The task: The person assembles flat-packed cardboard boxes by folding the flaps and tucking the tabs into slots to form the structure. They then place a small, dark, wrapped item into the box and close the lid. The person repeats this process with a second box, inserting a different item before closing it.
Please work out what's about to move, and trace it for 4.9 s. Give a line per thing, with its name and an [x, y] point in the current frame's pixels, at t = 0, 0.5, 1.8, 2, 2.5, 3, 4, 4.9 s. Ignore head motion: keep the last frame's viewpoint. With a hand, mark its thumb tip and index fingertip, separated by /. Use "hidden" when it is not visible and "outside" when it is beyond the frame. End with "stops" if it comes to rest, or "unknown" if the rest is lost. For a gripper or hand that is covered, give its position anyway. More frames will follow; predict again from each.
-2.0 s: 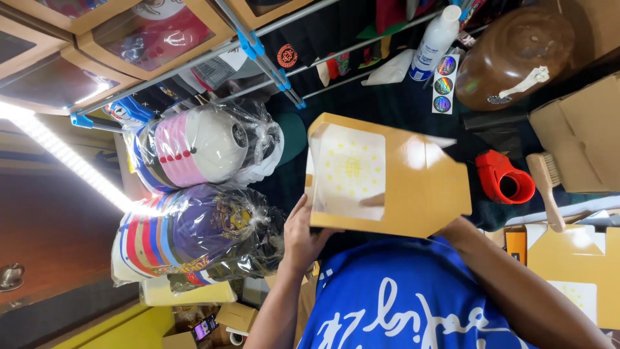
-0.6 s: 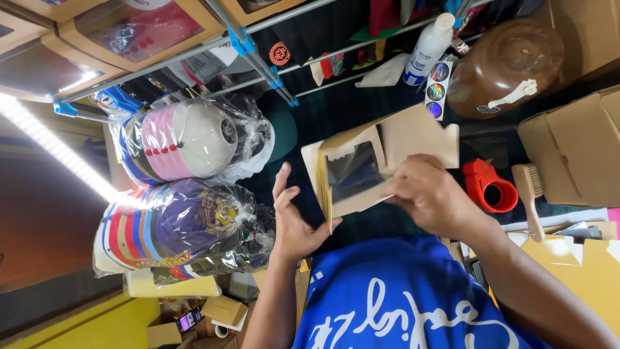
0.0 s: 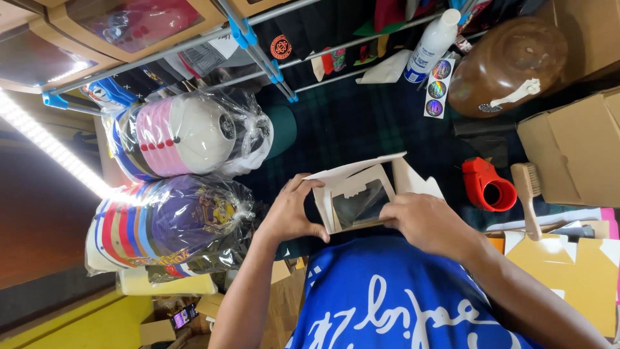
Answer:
yellow cardboard box with window: [366, 194] [365, 185] [378, 190] [375, 185] [369, 172] [363, 177] [357, 186] [360, 190]
left hand: [331, 247]/[324, 185] [343, 203]/[315, 186] [354, 231]/[347, 230] [352, 216]/[329, 218] [345, 217]/[361, 195] [330, 240]/[354, 222] [354, 192]/[344, 146] [352, 199]/[350, 160]
right hand: [385, 221]/[384, 224] [409, 214]/[409, 203] [405, 172]/[401, 174] [391, 182]/[393, 160] [404, 160]/[378, 133] [396, 163]/[379, 128] [374, 170]/[365, 154] [366, 170]/[370, 168]

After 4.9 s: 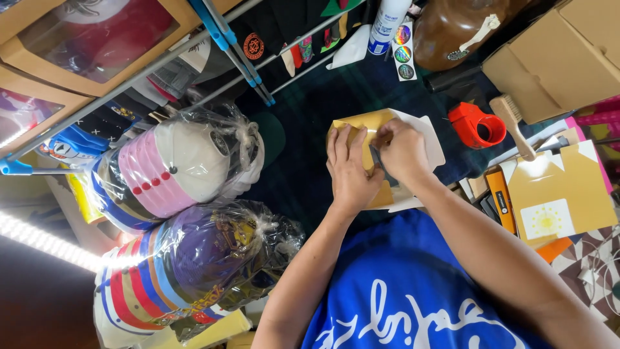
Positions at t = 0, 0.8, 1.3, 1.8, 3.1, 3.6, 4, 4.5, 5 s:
yellow cardboard box with window: [380, 160] [391, 155] [393, 156] [385, 155] [380, 157] [377, 161] [375, 157] [368, 110] [385, 128]
left hand: [376, 170]/[364, 131] [376, 158]/[363, 128] [386, 160]/[368, 135] [387, 155]/[367, 133] [378, 154]/[365, 133] [373, 156]/[363, 135] [364, 160]/[326, 142] [406, 184]/[395, 166] [374, 149]/[335, 138]
right hand: [376, 141]/[379, 137] [410, 215]/[413, 194] [400, 181]/[407, 160] [468, 151]/[476, 122] [386, 160]/[377, 126] [380, 176]/[369, 144] [383, 143]/[382, 112] [446, 89]/[415, 92] [449, 81]/[419, 87]

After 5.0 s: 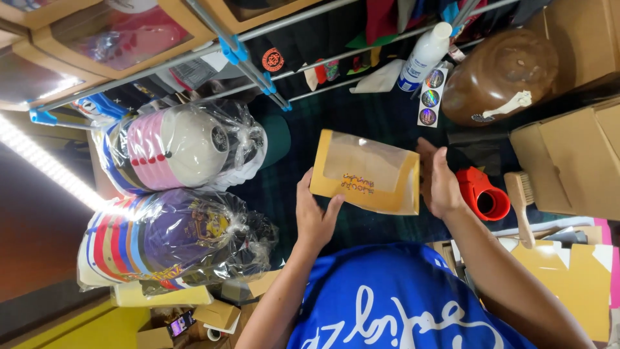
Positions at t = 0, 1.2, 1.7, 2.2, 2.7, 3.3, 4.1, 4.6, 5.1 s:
yellow cardboard box with window: [366, 174] [350, 170] [347, 203] [347, 221] [343, 237] [319, 220] [320, 231] [317, 216] [312, 224]
wooden brush: [520, 204] [520, 204] [520, 204] [520, 204] [520, 204] [516, 193] [322, 111] [329, 96] [329, 96]
red tape dispenser: [482, 195] [482, 195] [482, 195] [482, 195] [482, 195] [482, 195] [482, 195] [473, 190] [383, 100]
left hand: [343, 194]/[312, 170] [339, 204]/[299, 165] [347, 254]/[314, 186] [303, 224]/[279, 189] [307, 242]/[320, 236] [321, 271]/[292, 247] [293, 263]/[305, 244] [289, 238]/[301, 229] [304, 272]/[285, 254]
right hand: [444, 148]/[421, 140] [386, 217]/[401, 155] [385, 210]/[388, 181] [407, 233]/[386, 212] [389, 253]/[384, 245] [517, 227]/[523, 219] [345, 137]/[345, 110] [464, 208]/[499, 186] [388, 124]/[395, 87]

